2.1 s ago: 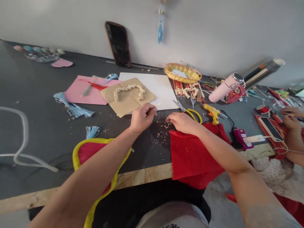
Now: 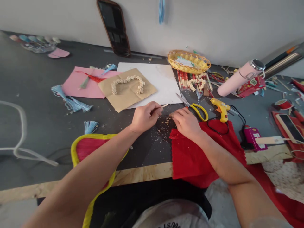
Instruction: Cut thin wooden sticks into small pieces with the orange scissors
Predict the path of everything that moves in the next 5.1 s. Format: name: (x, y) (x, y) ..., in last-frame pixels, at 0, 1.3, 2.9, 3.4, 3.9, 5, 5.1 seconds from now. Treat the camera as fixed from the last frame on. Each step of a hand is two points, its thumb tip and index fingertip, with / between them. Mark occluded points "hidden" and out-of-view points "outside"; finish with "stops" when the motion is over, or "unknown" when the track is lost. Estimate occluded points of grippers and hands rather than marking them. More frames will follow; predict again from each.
thin wooden stick: (161, 107) (161, 114) hidden hidden (156, 116) (156, 119) (158, 122)
left hand: (160, 109)/(161, 112) (162, 117)/(163, 117) unknown
right hand: (173, 118)/(170, 117) (178, 120)/(171, 116) (169, 118)/(165, 118) (168, 117)/(163, 118) (179, 118)/(177, 120) (180, 118)/(176, 116) (179, 118)/(175, 117)

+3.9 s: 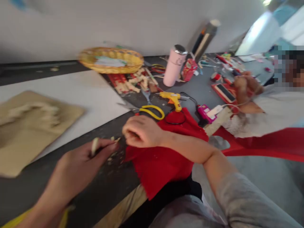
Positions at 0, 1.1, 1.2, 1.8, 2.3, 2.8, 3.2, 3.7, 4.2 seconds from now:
scissors with orange and yellow handles: (140, 111) (140, 111) (140, 111) (140, 111) (140, 111) (140, 111) (138, 114) (140, 114) (131, 119)
thin wooden stick: (95, 147) (96, 151) (102, 154) (85, 144) (88, 140) (58, 131) (60, 134) (67, 136) (72, 145)
left hand: (106, 155)/(109, 151) (100, 161)/(101, 159) (104, 163)/(105, 162) (88, 150)/(94, 148) (92, 145)/(92, 140) (77, 136)/(71, 127) (76, 136)/(84, 128) (82, 136)/(90, 129) (82, 139)/(90, 134)
right hand: (124, 136)/(124, 139) (126, 135)/(119, 136) (125, 137)/(119, 138) (123, 140)/(119, 142) (122, 145)/(119, 145) (121, 171)/(126, 162) (142, 118)/(143, 112) (144, 120)/(145, 110) (126, 136)/(126, 104)

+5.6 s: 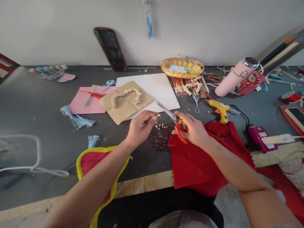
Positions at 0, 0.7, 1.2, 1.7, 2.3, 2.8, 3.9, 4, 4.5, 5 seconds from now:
scissors with orange and yellow handles: (177, 122) (178, 117) (181, 114) stops
thin wooden stick: (151, 118) (140, 119) (146, 121) (142, 116) (145, 117) (165, 126) (166, 130) stops
left hand: (156, 116)/(159, 117) (152, 118)/(154, 117) (157, 121)/(162, 119) (153, 117)/(159, 115) (155, 119)/(162, 117) (170, 124)/(169, 124) (172, 130)/(169, 131) (173, 130)/(169, 132) (171, 130)/(168, 135) (171, 130)/(168, 135)
right hand: (173, 131)/(175, 113) (177, 123)/(179, 109) (183, 121)/(183, 110) (165, 124)/(161, 125) (173, 123)/(171, 126) (177, 125)/(174, 127) (172, 129)/(171, 129) stops

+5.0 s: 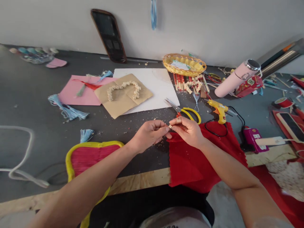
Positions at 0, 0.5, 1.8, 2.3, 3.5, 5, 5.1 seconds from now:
scissors with orange and yellow handles: (181, 111) (181, 111) (176, 118) (171, 123) (173, 122) stops
thin wooden stick: (167, 128) (162, 121) (153, 112) (156, 116) (160, 116) stops
left hand: (171, 128)/(167, 133) (166, 121)/(164, 126) (157, 111)/(156, 116) (160, 116)/(159, 117) (161, 118)/(160, 122) (164, 121)/(160, 122) (162, 120)/(159, 122)
right hand: (172, 127)/(169, 125) (173, 124)/(168, 125) (171, 131)/(173, 109) (168, 135)/(168, 114) (168, 135)/(169, 114) stops

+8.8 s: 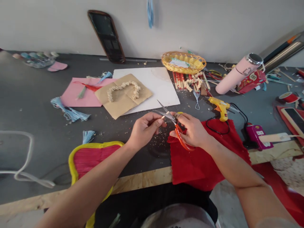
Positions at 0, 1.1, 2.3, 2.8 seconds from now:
thin wooden stick: (162, 118) (161, 121) (166, 106) (129, 103)
left hand: (165, 119)/(163, 122) (166, 123)/(163, 126) (160, 118)/(161, 111) (136, 101)/(142, 104)

